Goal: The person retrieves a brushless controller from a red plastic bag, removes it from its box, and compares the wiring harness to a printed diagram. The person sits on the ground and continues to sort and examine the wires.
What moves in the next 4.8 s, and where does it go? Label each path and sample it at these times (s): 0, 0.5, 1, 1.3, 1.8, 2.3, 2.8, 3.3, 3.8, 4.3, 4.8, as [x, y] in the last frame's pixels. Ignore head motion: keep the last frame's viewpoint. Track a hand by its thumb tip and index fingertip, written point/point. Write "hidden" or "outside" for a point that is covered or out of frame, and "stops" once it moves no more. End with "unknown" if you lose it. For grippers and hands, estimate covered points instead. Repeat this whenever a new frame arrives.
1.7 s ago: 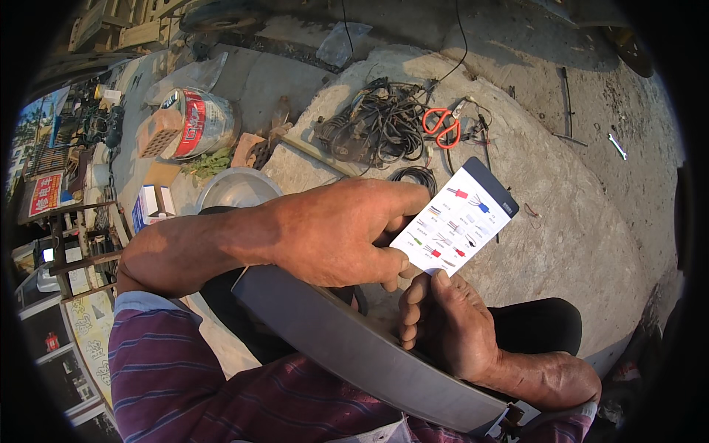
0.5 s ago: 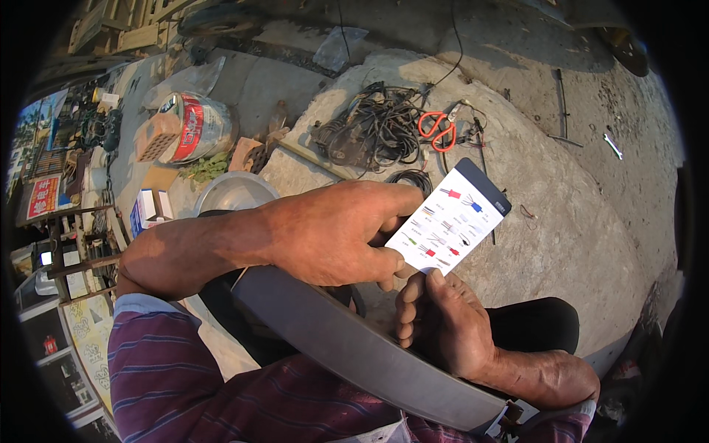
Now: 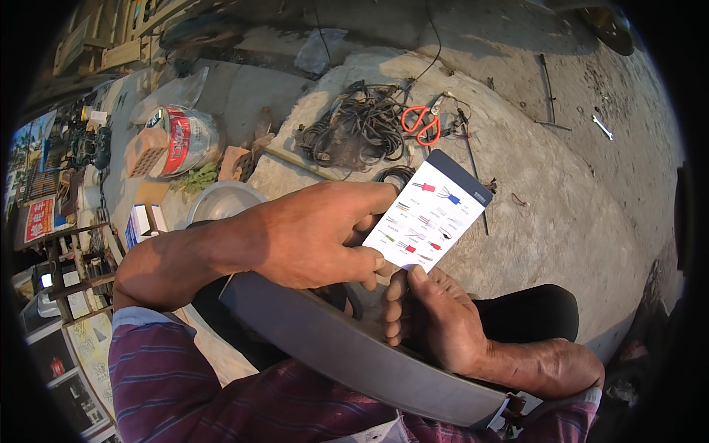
left hand: [376, 256]/[387, 236] [377, 257]/[400, 224] [377, 258]/[401, 223] [377, 256]/[401, 221] [378, 255]/[403, 219] [379, 256]/[403, 217] [376, 255]/[399, 220] [377, 256]/[402, 219] [377, 255]/[402, 222] [378, 254]/[395, 227] [377, 252]/[393, 224]

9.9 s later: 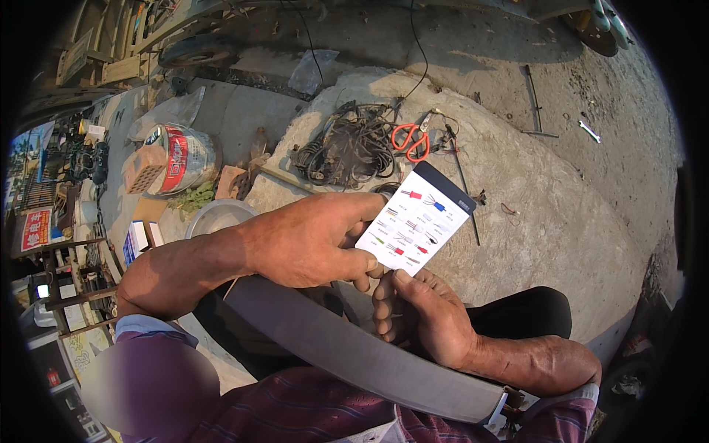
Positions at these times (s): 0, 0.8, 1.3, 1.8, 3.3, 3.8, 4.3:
white wiring diagram card: [415, 219] [418, 220] [428, 232] [365, 256] [318, 184] [317, 182] [334, 101]
long black cardboard box: [354, 356] [354, 356] [354, 356] [373, 346] [355, 240] [361, 221] [356, 253]
brushless controller with colored wires: hidden hidden hidden [508, 396] [424, 257] [514, 235] [438, 236]
left hand: [371, 262]/[394, 232] [372, 261]/[388, 242] [376, 253]/[383, 241] [315, 261]/[319, 248] [300, 187]/[301, 188] [304, 188]/[303, 189] [310, 126]/[325, 130]
right hand: [399, 270]/[377, 291] [399, 268]/[379, 292] [397, 271]/[372, 284] [356, 313]/[351, 290] [515, 292]/[505, 269] [644, 306]/[635, 258] [624, 271]/[581, 207]

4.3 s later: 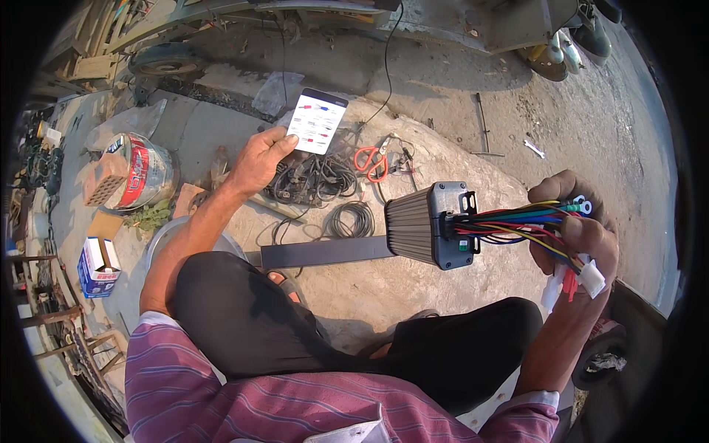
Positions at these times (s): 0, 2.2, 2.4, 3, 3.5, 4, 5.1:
white wiring diagram card: [316, 121] [436, 153] [426, 129] [434, 138] [440, 145] stops
brushless controller with colored wires: [438, 226] [455, 231] [458, 227] [470, 238] [453, 255] [439, 257] [462, 253]
left hand: [293, 143]/[304, 148] [390, 187]/[423, 139] [382, 180]/[423, 148] [429, 210]/[413, 192] [433, 201]/[425, 192] [428, 204]/[417, 204] [426, 163]/[420, 199]
right hand: [576, 228]/[537, 197] [517, 231]/[478, 206] [522, 229]/[479, 204] [556, 125]/[483, 113] [471, 152]/[449, 149] [453, 150]/[445, 163] [471, 149]/[458, 150]

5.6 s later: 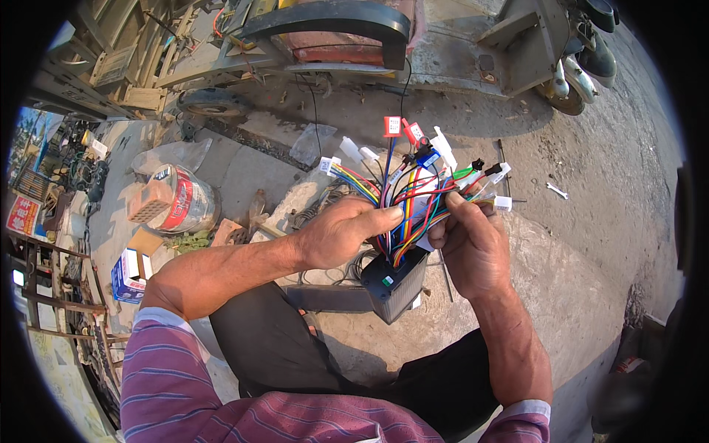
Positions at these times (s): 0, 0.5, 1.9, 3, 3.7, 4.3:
white wiring diagram card: [417, 199] [419, 198] [400, 168] [352, 127] [345, 127] [365, 141]
brushless controller with colored wires: [395, 277] [394, 276] [396, 254] [410, 229] [397, 234] [366, 265]
left hand: [398, 208]/[407, 238] [397, 214]/[404, 243] [400, 204]/[393, 228] [367, 171]/[378, 165] [351, 190]/[353, 171] [364, 204]/[356, 195]
right hand: [454, 195]/[444, 197] [459, 191]/[446, 196] [390, 244]/[411, 205] [413, 213]/[427, 199] [404, 223]/[413, 195] [364, 264]/[373, 245]

